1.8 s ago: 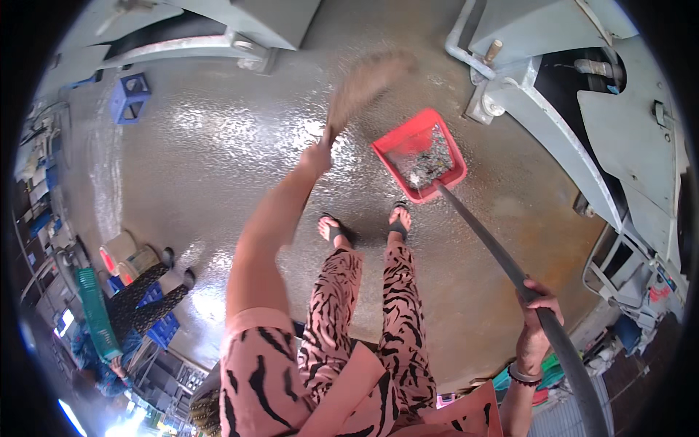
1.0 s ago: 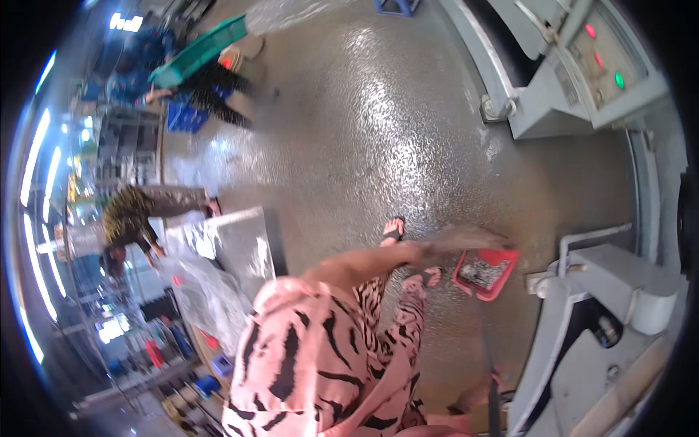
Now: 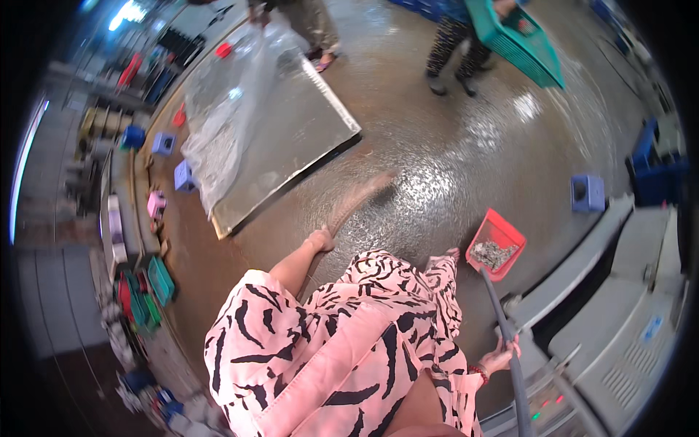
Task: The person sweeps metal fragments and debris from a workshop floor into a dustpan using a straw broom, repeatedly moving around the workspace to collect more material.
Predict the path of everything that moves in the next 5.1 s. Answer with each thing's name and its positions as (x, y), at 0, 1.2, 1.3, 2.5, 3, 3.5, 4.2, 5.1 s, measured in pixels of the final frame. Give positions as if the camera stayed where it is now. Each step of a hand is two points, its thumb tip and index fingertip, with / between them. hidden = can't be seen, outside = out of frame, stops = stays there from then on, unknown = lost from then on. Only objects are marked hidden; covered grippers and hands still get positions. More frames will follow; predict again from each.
straw broom: (344, 208) (408, 169) (410, 168) (492, 124) (439, 107) (449, 96) (404, 124) (371, 101)
red long-handled dustpan: (495, 247) (515, 104) (515, 101) (499, 74) (494, 66) (497, 63) (461, 64) (405, 46)
left hand: (330, 241)/(321, 227) (414, 218)/(410, 219) (417, 216)/(413, 216) (508, 149)/(491, 144) (458, 124)/(440, 118) (464, 115)/(447, 113) (432, 132)/(421, 140) (397, 106)/(383, 114)
right hand: (509, 343)/(513, 343) (588, 136)/(590, 130) (587, 132)/(589, 126) (556, 64)/(558, 63) (550, 59)/(553, 60) (553, 62)/(553, 60) (536, 34)/(538, 34) (454, 6)/(452, 4)

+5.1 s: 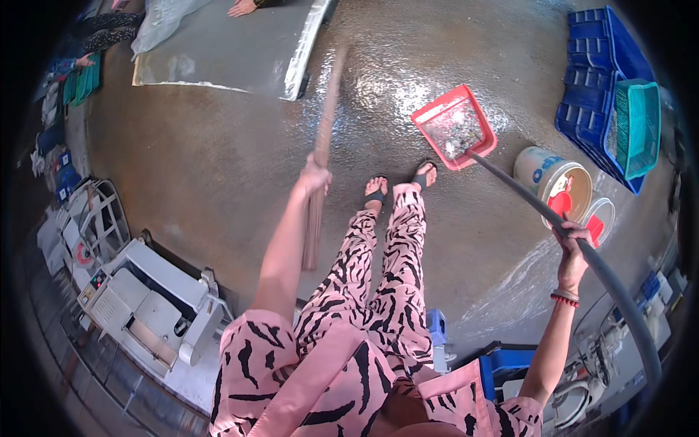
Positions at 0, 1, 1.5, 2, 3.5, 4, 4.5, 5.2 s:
straw broom: (325, 122) (391, 109) (388, 67) (415, 37) (467, 104) (507, 40) (471, 151) (475, 178)
red long-handled dustpan: (455, 129) (473, 114) (508, 113) (519, 106) (547, 133) (524, 180) (488, 224) (494, 245)
left hand: (329, 176)/(317, 155) (403, 160)/(380, 138) (386, 109)/(371, 96) (380, 84)/(372, 59) (405, 91)/(421, 79) (478, 48)/(486, 34) (439, 143)/(456, 135) (450, 163)/(467, 160)
right hand: (568, 237)/(571, 236) (573, 239)/(577, 246) (572, 238)/(577, 242) (584, 260)/(585, 265) (551, 258)/(556, 262) (484, 332)/(486, 336) (451, 337)/(452, 341) (449, 328)/(452, 331)

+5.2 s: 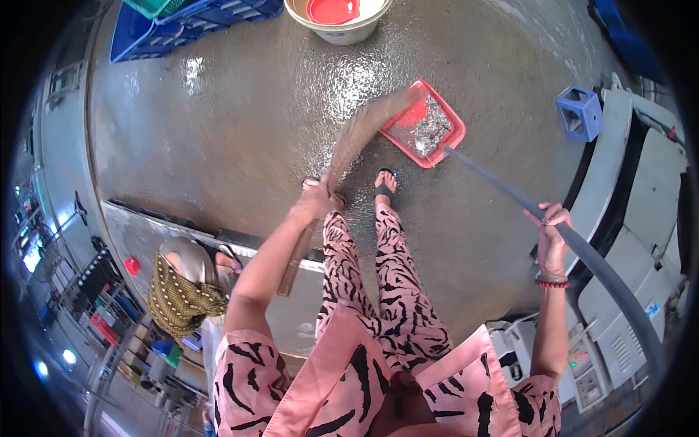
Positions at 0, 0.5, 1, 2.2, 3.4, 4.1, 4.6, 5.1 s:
straw broom: (347, 147) (371, 140) (389, 151) (207, 227) (162, 223) (131, 214) (122, 175) (120, 173)
red long-handled dustpan: (424, 126) (456, 132) (421, 135) (185, 176) (115, 203) (86, 184) (107, 146) (105, 138)
left hand: (330, 201)/(328, 166) (343, 184)/(344, 151) (378, 190)/(365, 166) (226, 223)/(224, 228) (178, 242)/(172, 233) (147, 245)/(141, 234) (132, 186)/(129, 183) (121, 218)/(122, 199)
right hand: (546, 226)/(552, 224) (543, 223)/(548, 224) (551, 217)/(555, 218) (158, 171)/(147, 163) (90, 181)/(85, 181) (75, 175)/(69, 175) (71, 157)/(67, 156) (68, 138)/(68, 136)

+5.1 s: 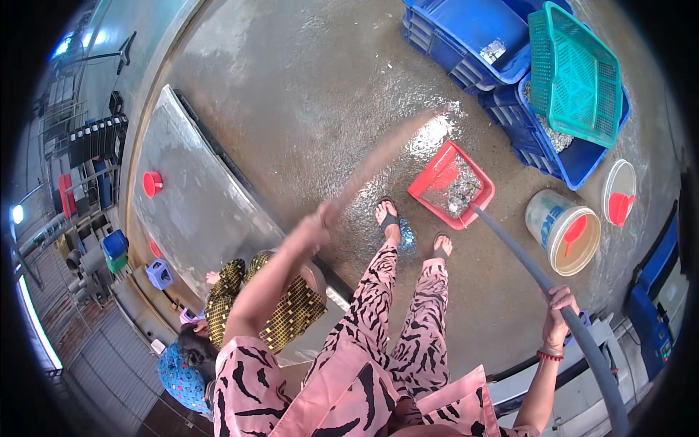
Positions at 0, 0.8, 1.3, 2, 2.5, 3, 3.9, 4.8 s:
straw broom: (360, 175) (360, 171) (398, 192) (431, 215) (361, 233) (391, 216) (442, 165) (466, 205)
red long-handled dustpan: (452, 186) (462, 184) (469, 190) (489, 223) (489, 232) (508, 229) (545, 237) (543, 245)
left hand: (327, 232)/(330, 199) (311, 215)/(327, 183) (373, 240)/(373, 211) (400, 265)/(397, 234) (375, 274)/(368, 263) (371, 283)/(362, 250) (414, 213)/(416, 179) (431, 235)/(442, 205)
right hand: (554, 302)/(557, 307) (559, 298)/(563, 303) (549, 306)/(554, 310) (547, 301)/(552, 305) (568, 325)/(571, 328) (573, 322)/(575, 326) (558, 342)/(562, 345) (561, 340)/(566, 343)

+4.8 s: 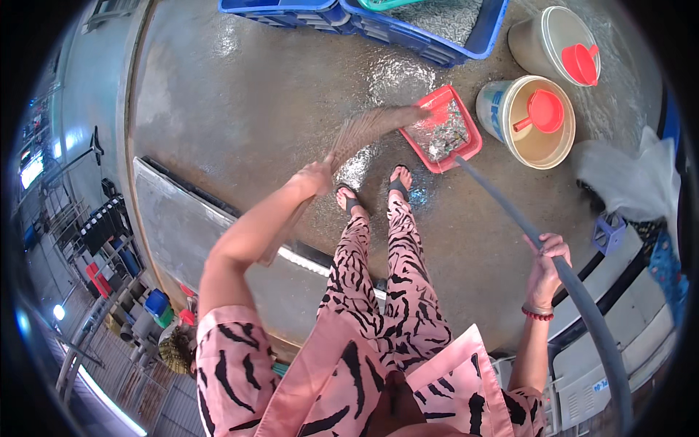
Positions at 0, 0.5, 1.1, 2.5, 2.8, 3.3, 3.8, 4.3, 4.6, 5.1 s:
straw broom: (352, 137) (383, 152) (244, 242) (238, 208) (233, 231) (334, 352) (361, 336) (294, 292) (261, 293) (314, 333)
red long-handled dustpan: (441, 131) (429, 142) (308, 170) (212, 189) (207, 213) (201, 297) (229, 315) (233, 329) (223, 338) (227, 339)
left hand: (323, 180)/(327, 149) (376, 187)/(370, 171) (272, 264)/(262, 253) (252, 205)/(250, 209) (258, 246)/(257, 240) (337, 338)/(346, 338) (349, 318)/(356, 320) (274, 271)/(294, 282) (254, 293)/(273, 289) (305, 321)/(316, 323)
right hand: (541, 253)/(548, 256) (558, 252)/(562, 252) (495, 262)/(501, 266) (141, 135)/(135, 134) (129, 152)/(124, 151) (95, 283)/(92, 282) (130, 322)/(128, 321) (160, 336)/(159, 336) stops

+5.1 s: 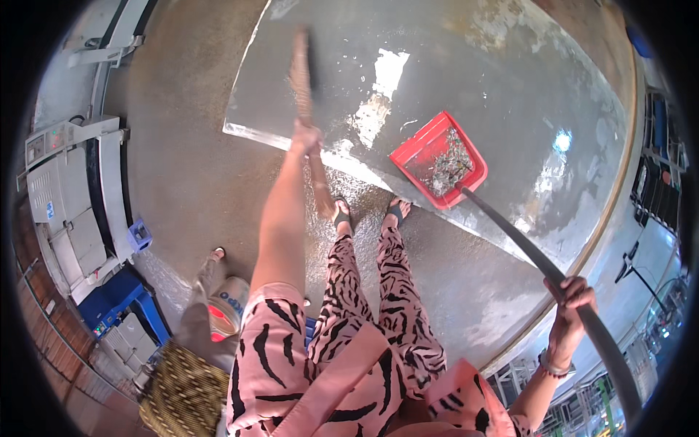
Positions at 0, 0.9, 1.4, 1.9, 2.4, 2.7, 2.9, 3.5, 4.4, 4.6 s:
straw broom: (303, 98) (360, 147) (397, 60) (458, 149) (473, 122) (490, 183) (462, 97) (453, 24) (490, 100) (478, 138)
red long-handled dustpan: (441, 162) (478, 167) (533, 178) (548, 191) (569, 215) (568, 217) (569, 201) (542, 164) (594, 208) (567, 173)
left hand: (318, 131)/(304, 120) (349, 201)/(341, 170) (371, 105)/(366, 69) (416, 182)/(431, 157) (430, 161)/(439, 128) (435, 205)/(455, 175) (422, 137)/(424, 92) (456, 57)/(440, 35) (451, 126)/(459, 100) (448, 163)/(442, 155)
right hand: (570, 301)/(571, 306) (563, 303)/(572, 303) (586, 340)/(591, 343) (589, 334)/(591, 340) (588, 336)/(594, 337) (586, 338)/(592, 338) (589, 336)/(589, 340) (599, 334)/(594, 342) (600, 330)/(597, 334) (607, 304)/(611, 306)

